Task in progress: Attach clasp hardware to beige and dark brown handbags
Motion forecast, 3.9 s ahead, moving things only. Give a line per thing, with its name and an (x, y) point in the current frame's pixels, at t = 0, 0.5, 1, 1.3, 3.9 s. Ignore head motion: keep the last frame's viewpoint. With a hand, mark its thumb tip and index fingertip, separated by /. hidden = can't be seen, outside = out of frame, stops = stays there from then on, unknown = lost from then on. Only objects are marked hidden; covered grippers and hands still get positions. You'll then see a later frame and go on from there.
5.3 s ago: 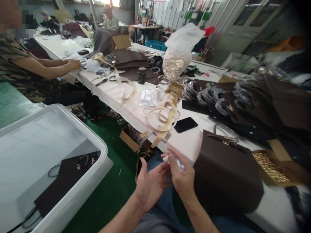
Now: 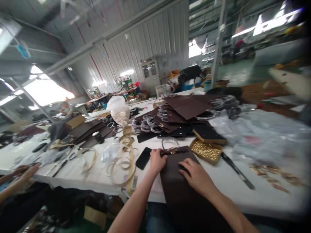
dark brown handbag: (184, 184) (172, 171) (169, 171) (177, 184) (180, 184)
left hand: (163, 156)/(160, 150) (158, 155)/(157, 153) (153, 154)/(153, 154) (154, 153)/(155, 157) (156, 155)/(157, 160)

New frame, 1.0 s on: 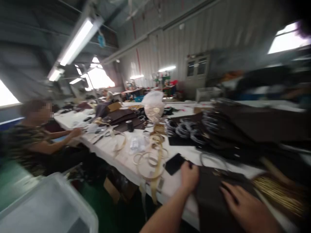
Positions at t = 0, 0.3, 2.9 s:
dark brown handbag: (221, 201) (231, 224) (240, 229)
left hand: (197, 168)/(197, 168) (198, 167)/(198, 172) (202, 171)/(201, 177)

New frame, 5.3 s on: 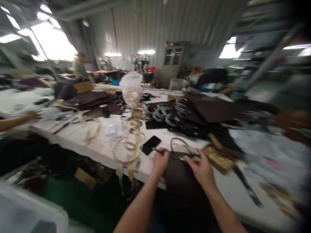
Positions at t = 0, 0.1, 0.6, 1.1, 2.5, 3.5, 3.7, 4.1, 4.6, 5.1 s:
dark brown handbag: (184, 184) (185, 183) (192, 180) (191, 185) stops
white tape roll: (114, 145) (114, 145) (114, 145) (114, 145) (115, 146) (95, 187) (88, 197) (104, 186) (112, 185) (114, 184)
left hand: (170, 152)/(171, 153) (172, 153)/(171, 152) (177, 153)/(173, 151) (179, 165)/(170, 153) (113, 151)/(116, 149) (88, 192)/(93, 192) (70, 214)/(80, 209) (78, 212)/(88, 210) (82, 212)/(99, 195) (87, 210)/(103, 184)

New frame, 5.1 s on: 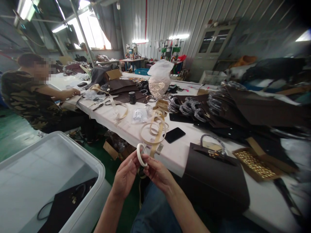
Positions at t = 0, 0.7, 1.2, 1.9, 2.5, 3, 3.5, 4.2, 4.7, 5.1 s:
white tape roll: (142, 155) (149, 153) (160, 155) (174, 158) (159, 154) (160, 152) (170, 153) (177, 152) (163, 157) (152, 161)
small white tool: hidden (174, 163) (183, 163) (200, 171) hidden hidden hidden hidden hidden hidden
left hand: (133, 161)/(141, 149) (153, 160)/(155, 152) (163, 166)/(168, 156) (174, 167)/(179, 158) (170, 170)/(173, 162) (166, 166)/(170, 156) (173, 167)/(179, 157) (182, 166)/(188, 156) unknown
right hand: (146, 157)/(144, 158) (164, 158)/(162, 154) (176, 160)/(171, 156) (189, 166)/(187, 165) unknown

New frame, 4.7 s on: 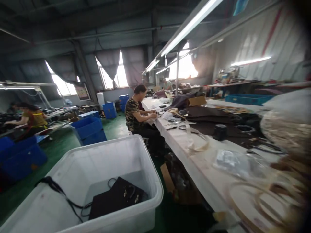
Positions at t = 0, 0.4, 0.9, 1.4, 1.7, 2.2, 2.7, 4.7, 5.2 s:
white tape roll: outside outside hidden hidden hidden hidden hidden (214, 173) (214, 173)

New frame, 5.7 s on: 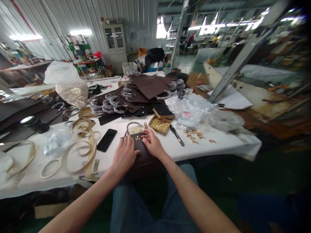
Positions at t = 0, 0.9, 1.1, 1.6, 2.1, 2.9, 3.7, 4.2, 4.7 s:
dark brown handbag: (142, 154) (141, 154) (140, 155) (141, 155) (141, 156) (140, 157) (132, 155) (131, 161) (130, 168)
right hand: (144, 139)/(144, 132) (144, 143)/(139, 140) (144, 142)/(139, 140) (143, 142)/(139, 140) (143, 142)/(139, 140) (141, 141)/(136, 133) (134, 138)/(133, 139) unknown

